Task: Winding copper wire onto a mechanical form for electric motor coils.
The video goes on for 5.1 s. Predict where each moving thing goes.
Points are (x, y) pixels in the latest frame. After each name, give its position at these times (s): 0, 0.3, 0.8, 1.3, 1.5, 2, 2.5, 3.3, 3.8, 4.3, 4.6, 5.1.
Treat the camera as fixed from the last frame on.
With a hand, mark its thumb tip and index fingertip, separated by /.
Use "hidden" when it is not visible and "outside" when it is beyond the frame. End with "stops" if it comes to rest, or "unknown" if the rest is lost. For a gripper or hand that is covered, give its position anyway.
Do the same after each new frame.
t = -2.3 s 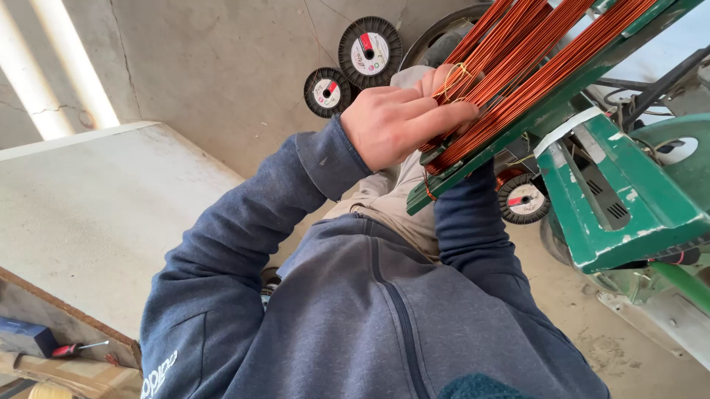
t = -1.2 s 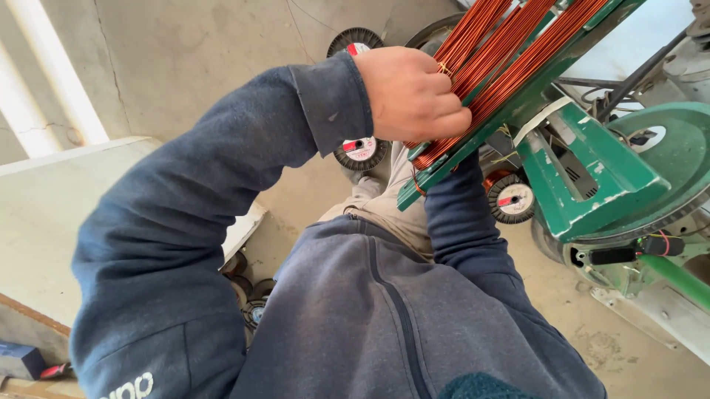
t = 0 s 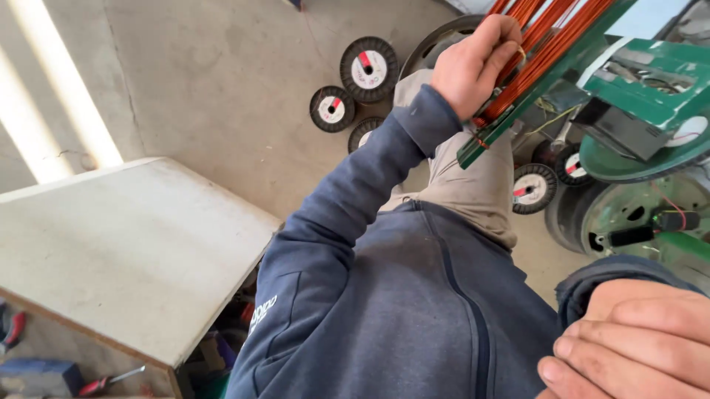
yellow tie string: (521, 53) (511, 55) (522, 56) (519, 52) (527, 46) (522, 52) (514, 59) (484, 73) stops
left hand: (511, 50)/(512, 41) (505, 48)/(509, 39) (509, 49)/(513, 43) (508, 51)/(510, 47) (509, 48)/(512, 42) (503, 48)/(506, 43) (457, 75)/(457, 70) (472, 37)/(461, 18) (504, 41)/(516, 71) (529, 39)/(554, 58) (513, 32)/(550, 60) (515, 37)/(554, 62)
right hand: (538, 389)/(545, 369) (510, 356)/(506, 355) (608, 50)/(604, 46) (527, 60)/(543, 41) (536, 40)/(544, 26) (543, 52)/(552, 32) (578, 53)/(604, 31) (570, 34)/(574, 10) (567, 30)/(567, 6) (554, 32)/(549, 5) (556, 51)/(555, 36) (559, 66)/(535, 58)

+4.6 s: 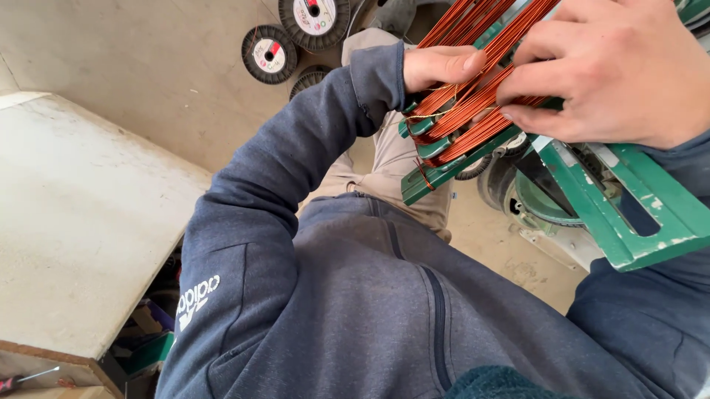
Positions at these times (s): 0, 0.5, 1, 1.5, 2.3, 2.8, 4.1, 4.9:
yellow tie string: (433, 112) (433, 112) (437, 115) (436, 114) (434, 114) (447, 116) (454, 109) (474, 113)
left hand: (473, 61)/(507, 88) (475, 70)/(510, 92) (493, 67)/(519, 93) (494, 68)/(521, 100) (487, 32)/(539, 47) (490, 29)/(536, 23) (402, 126)/(399, 122) (451, 130)/(448, 140)
right hand: (514, 107)/(516, 90) (514, 124)/(491, 109) (516, 129)/(516, 123) (507, 132)/(486, 124) (480, 122)/(490, 100) (498, 110)/(505, 84) (510, 125)/(504, 101) (504, 123)/(495, 103)

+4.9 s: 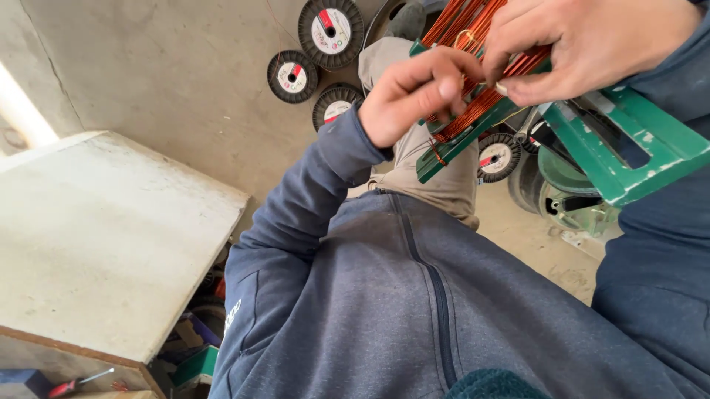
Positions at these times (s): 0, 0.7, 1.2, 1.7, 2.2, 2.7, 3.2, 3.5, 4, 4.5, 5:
yellow tie string: (475, 84) (474, 76) (461, 75) (465, 73) (464, 65) (464, 69) (462, 72) (469, 71) (461, 71) (451, 70) (461, 66)
left hand: (450, 97)/(449, 109) (469, 91)/(474, 82) (456, 75)/(463, 65) (453, 77)/(468, 66) (461, 97)/(473, 89) (451, 105)/(455, 100) (458, 104)/(449, 103) (468, 72)/(467, 27) (467, 85)/(463, 63) (457, 76)/(454, 61) (452, 61)/(458, 48)
right hand: (506, 92)/(496, 74) (504, 74)/(484, 38) (485, 92)/(490, 70) (487, 69)/(469, 29) (486, 55)/(491, 43) (494, 25)/(499, 18) (489, 24)/(495, 24) (498, 69)/(504, 56) (496, 90)/(474, 39) (484, 92)/(485, 73) (492, 57)/(471, 37)

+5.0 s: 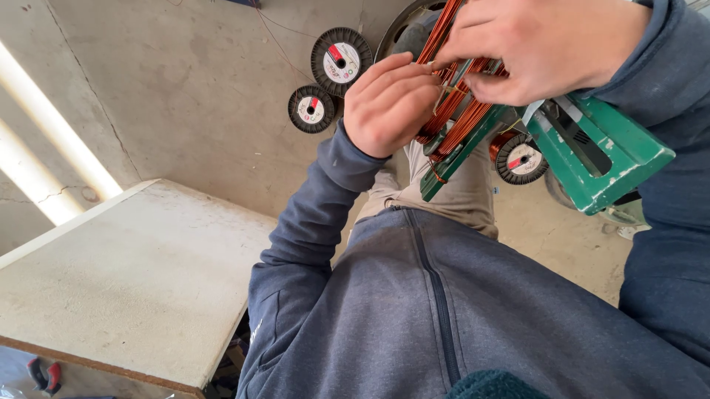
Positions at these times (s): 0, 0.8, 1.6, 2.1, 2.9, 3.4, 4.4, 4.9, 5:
yellow tie string: (449, 89) (448, 85) (455, 93) (432, 58) hidden hidden hidden hidden hidden
yellow tie string: hidden hidden hidden hidden (499, 113) (506, 115) (435, 192) (381, 183) (380, 192)
left hand: (431, 92)/(432, 81) (431, 91)/(439, 81) (432, 128)/(440, 122) (364, 175)/(368, 169) (385, 259)/(387, 245) (394, 259)/(396, 244) (407, 182)/(415, 183) (386, 186)/(392, 187) (385, 193)/(390, 197)
right hand: (469, 82)/(446, 67) (453, 76)/(450, 60) (463, 45)/(482, 43) unknown

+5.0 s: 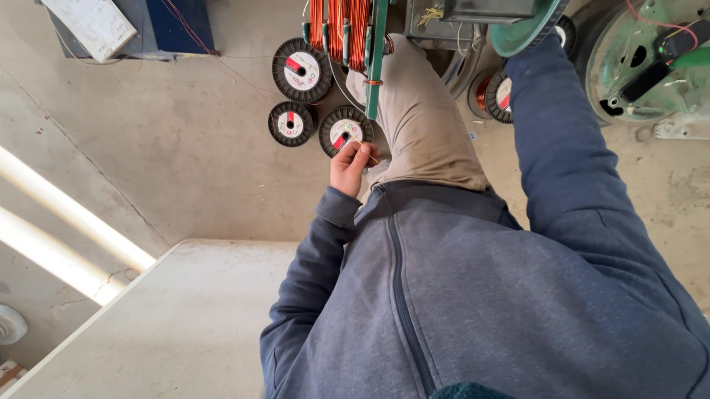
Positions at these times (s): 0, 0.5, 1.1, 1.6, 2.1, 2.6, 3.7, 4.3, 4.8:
yellow tie string: (362, 149) (370, 135) (314, 183) (270, 221) (298, 280) (329, 329) (321, 300) (317, 291) (315, 290)
left hand: (366, 147)/(374, 150) (372, 152)/(381, 161) (359, 164)/(359, 154) (250, 253)/(260, 236) (293, 285)/(295, 277) (313, 342)/(321, 335) (330, 303)/(318, 306) (324, 301)/(318, 299) (325, 306)/(323, 303)

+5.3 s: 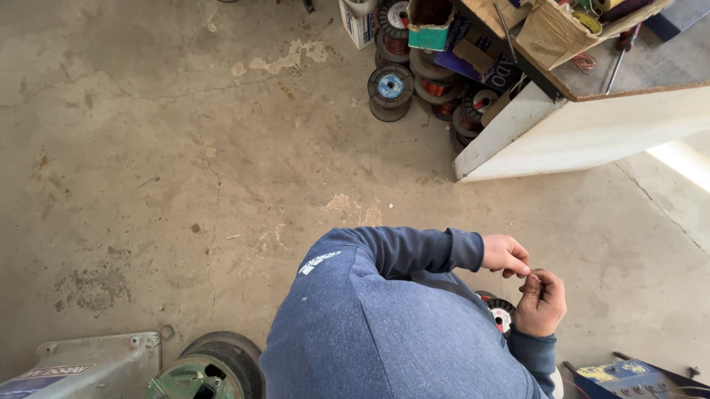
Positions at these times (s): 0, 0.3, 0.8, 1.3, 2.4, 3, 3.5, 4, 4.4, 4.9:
yellow tie string: (528, 274) (539, 280) (536, 269) (604, 395) outside outside outside (596, 397) stops
left hand: (527, 273)/(521, 275) (538, 276)/(532, 284) (555, 282)/(555, 278) (609, 387)/(598, 383) outside/(596, 398) (600, 397)/(607, 397) (600, 397)/outside (598, 390)/(610, 394) stops
right hand: (533, 274)/(534, 275) (545, 280)/(547, 281) (572, 278)/(557, 284) outside/(606, 394) outside outside outside outside outside outside

